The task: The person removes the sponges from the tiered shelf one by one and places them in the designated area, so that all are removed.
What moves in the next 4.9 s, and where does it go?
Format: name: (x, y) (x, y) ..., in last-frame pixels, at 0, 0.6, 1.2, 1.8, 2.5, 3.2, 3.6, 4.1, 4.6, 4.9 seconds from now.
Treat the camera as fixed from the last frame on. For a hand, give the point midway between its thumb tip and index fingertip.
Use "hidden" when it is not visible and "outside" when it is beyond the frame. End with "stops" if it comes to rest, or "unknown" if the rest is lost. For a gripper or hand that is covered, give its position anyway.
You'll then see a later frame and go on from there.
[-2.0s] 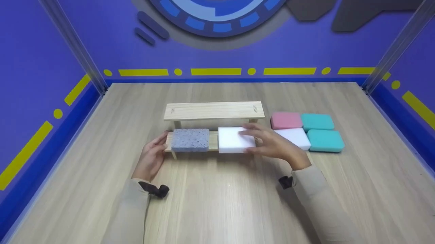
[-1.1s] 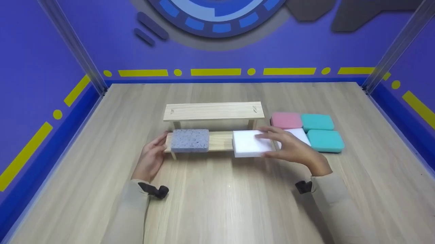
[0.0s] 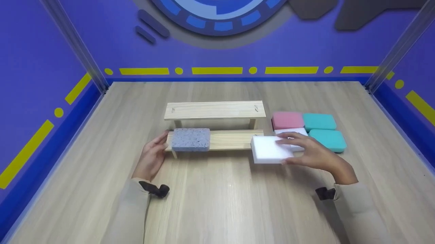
white sponge: (272, 149) (280, 150) (290, 151) (293, 154) (299, 157) (302, 162) (301, 160) stops
right hand: (282, 155) (290, 157) (300, 157) (303, 161) (307, 163) stops

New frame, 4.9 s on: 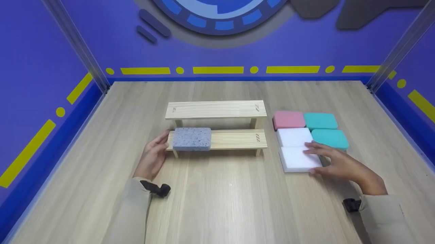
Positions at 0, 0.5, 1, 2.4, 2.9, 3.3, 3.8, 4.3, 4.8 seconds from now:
right hand: (308, 165) (309, 163) (306, 153) (262, 138) (246, 137) (234, 138) (222, 139) (212, 140) (208, 140)

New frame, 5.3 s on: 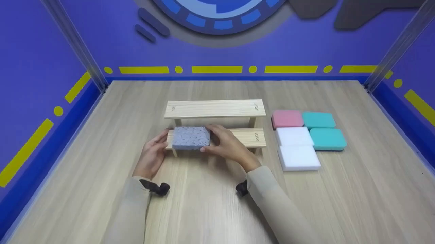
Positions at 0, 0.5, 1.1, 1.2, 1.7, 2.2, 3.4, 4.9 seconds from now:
grey speckled sponge: (191, 138) (193, 138) (195, 138) (196, 138) (202, 139) (210, 138) (240, 139) (273, 139)

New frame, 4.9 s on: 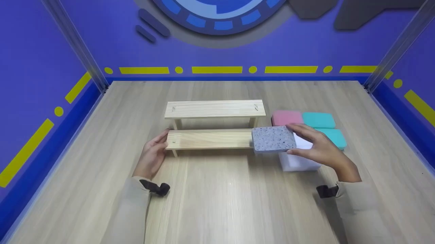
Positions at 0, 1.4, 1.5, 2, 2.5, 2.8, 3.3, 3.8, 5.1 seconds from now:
grey speckled sponge: (273, 139) (303, 140) (306, 140) (316, 142) (322, 146) (329, 148) (337, 152) (343, 156) (339, 160)
right hand: (290, 142) (320, 143) (323, 144) (333, 146) (339, 149) (344, 149) (353, 153) (358, 157) (353, 161)

